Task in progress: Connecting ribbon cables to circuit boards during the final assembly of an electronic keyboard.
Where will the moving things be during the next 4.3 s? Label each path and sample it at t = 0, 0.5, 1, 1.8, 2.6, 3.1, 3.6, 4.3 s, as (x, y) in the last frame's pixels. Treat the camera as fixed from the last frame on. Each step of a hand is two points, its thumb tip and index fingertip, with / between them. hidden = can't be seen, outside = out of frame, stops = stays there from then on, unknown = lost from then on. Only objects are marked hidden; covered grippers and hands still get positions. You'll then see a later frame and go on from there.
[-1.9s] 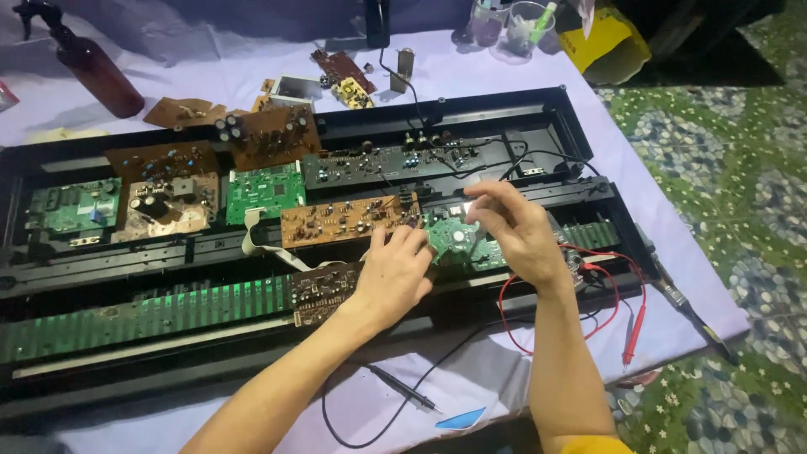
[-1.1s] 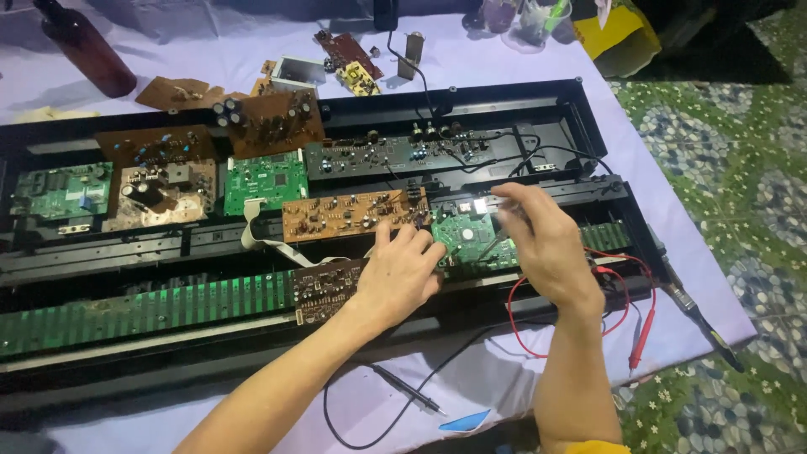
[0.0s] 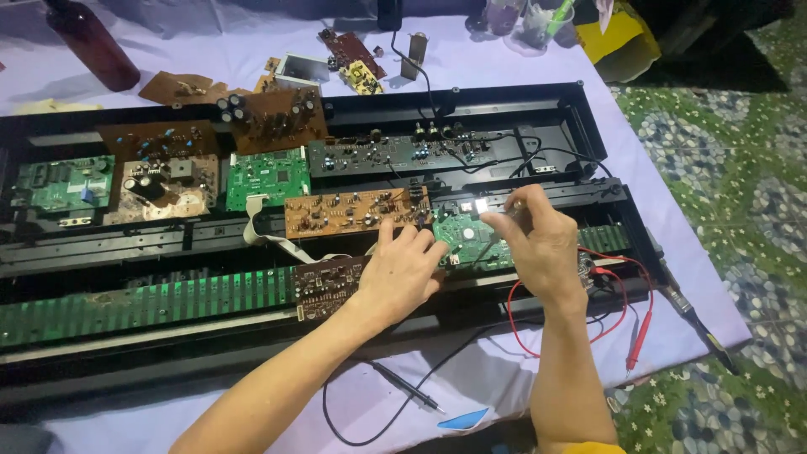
thin metal screwdriver: (497, 235) (493, 240) (486, 252) (489, 250) (495, 238) stops
right hand: (485, 214)/(504, 211) (493, 220)/(491, 202) (527, 195)/(511, 247) (505, 210)/(493, 217) (497, 210)/(502, 189) (495, 208)/(493, 190) (497, 207)/(498, 191) (516, 213)/(506, 187)

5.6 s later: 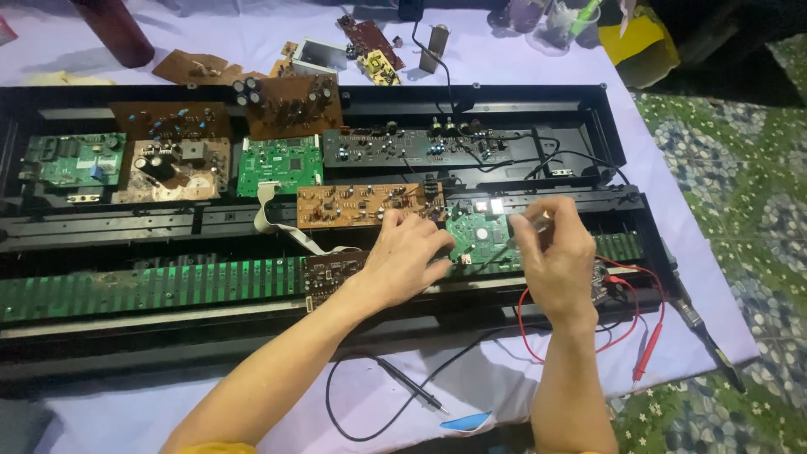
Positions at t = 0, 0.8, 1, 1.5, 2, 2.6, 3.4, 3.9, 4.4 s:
right hand: (515, 215)/(525, 213) (536, 225)/(514, 194) (511, 226)/(509, 205) (520, 231)/(509, 200) (518, 235)/(502, 205) (514, 227)/(505, 200) (521, 219)/(513, 210) (521, 227)/(510, 222) (534, 212)/(528, 215)

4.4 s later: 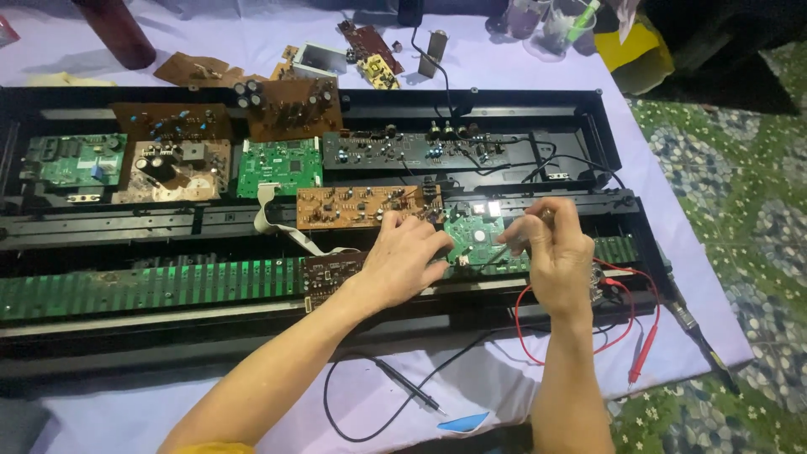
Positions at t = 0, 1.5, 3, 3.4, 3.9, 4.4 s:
thin metal screwdriver: (508, 246) (505, 251) (465, 248) (464, 245) (461, 247) (452, 254)
left hand: (445, 267)/(444, 248) (446, 267)/(444, 248) (397, 296)/(383, 259) stops
right hand: (531, 213)/(526, 217) (522, 226)/(519, 233) (488, 210)/(477, 217) (483, 211)/(477, 214) (466, 218)/(472, 213) (469, 218)/(450, 233)

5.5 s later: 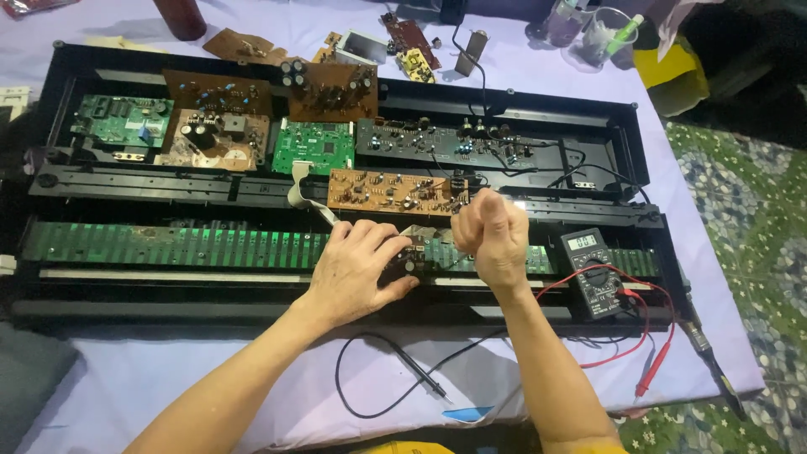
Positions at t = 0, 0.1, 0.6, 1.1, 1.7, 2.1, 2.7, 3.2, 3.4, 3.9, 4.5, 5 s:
thin metal screwdriver: (459, 256) (461, 254) (471, 239) (475, 235) (473, 239) (477, 238) (474, 237) (473, 237) (472, 236) (449, 218) (439, 224) (438, 223)
right hand: (500, 195)/(475, 235) (505, 198)/(475, 227) (476, 214)/(461, 217) (476, 218)/(480, 194) (487, 213)/(479, 209) (497, 225)/(470, 206) (485, 218)/(474, 215) (484, 216)/(477, 210) (486, 211)/(479, 209) (490, 147)/(474, 166) (483, 155)/(466, 184) (482, 153)/(465, 181)

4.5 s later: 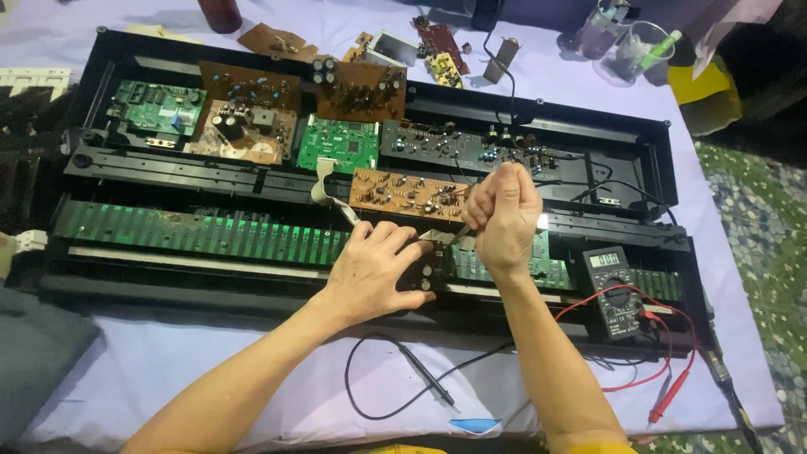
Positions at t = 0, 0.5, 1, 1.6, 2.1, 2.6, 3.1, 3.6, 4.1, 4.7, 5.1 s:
right hand: (513, 166)/(493, 194) (513, 165)/(492, 191) (511, 166)/(488, 191) (485, 175)/(462, 215) (484, 167)/(459, 179) (458, 173)/(458, 187) (455, 206)/(463, 206) (455, 216)/(445, 207) (456, 190)/(451, 187) (464, 195)/(455, 187) (455, 193)/(448, 182)

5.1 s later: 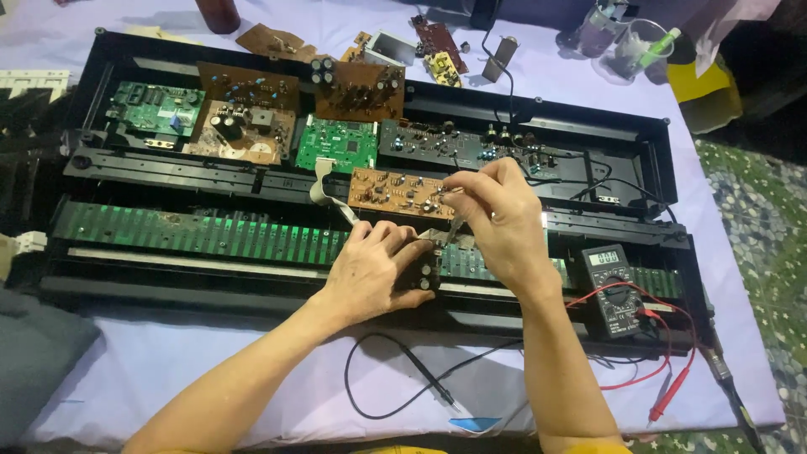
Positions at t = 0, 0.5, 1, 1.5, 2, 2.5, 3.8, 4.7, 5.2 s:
right hand: (454, 192)/(447, 181) (467, 192)/(458, 171) (454, 201)/(452, 177) (454, 193)/(444, 187) (457, 199)/(452, 189) (473, 201)/(460, 188) (462, 197)/(442, 186) (463, 191)/(457, 194) (452, 192)/(448, 191)

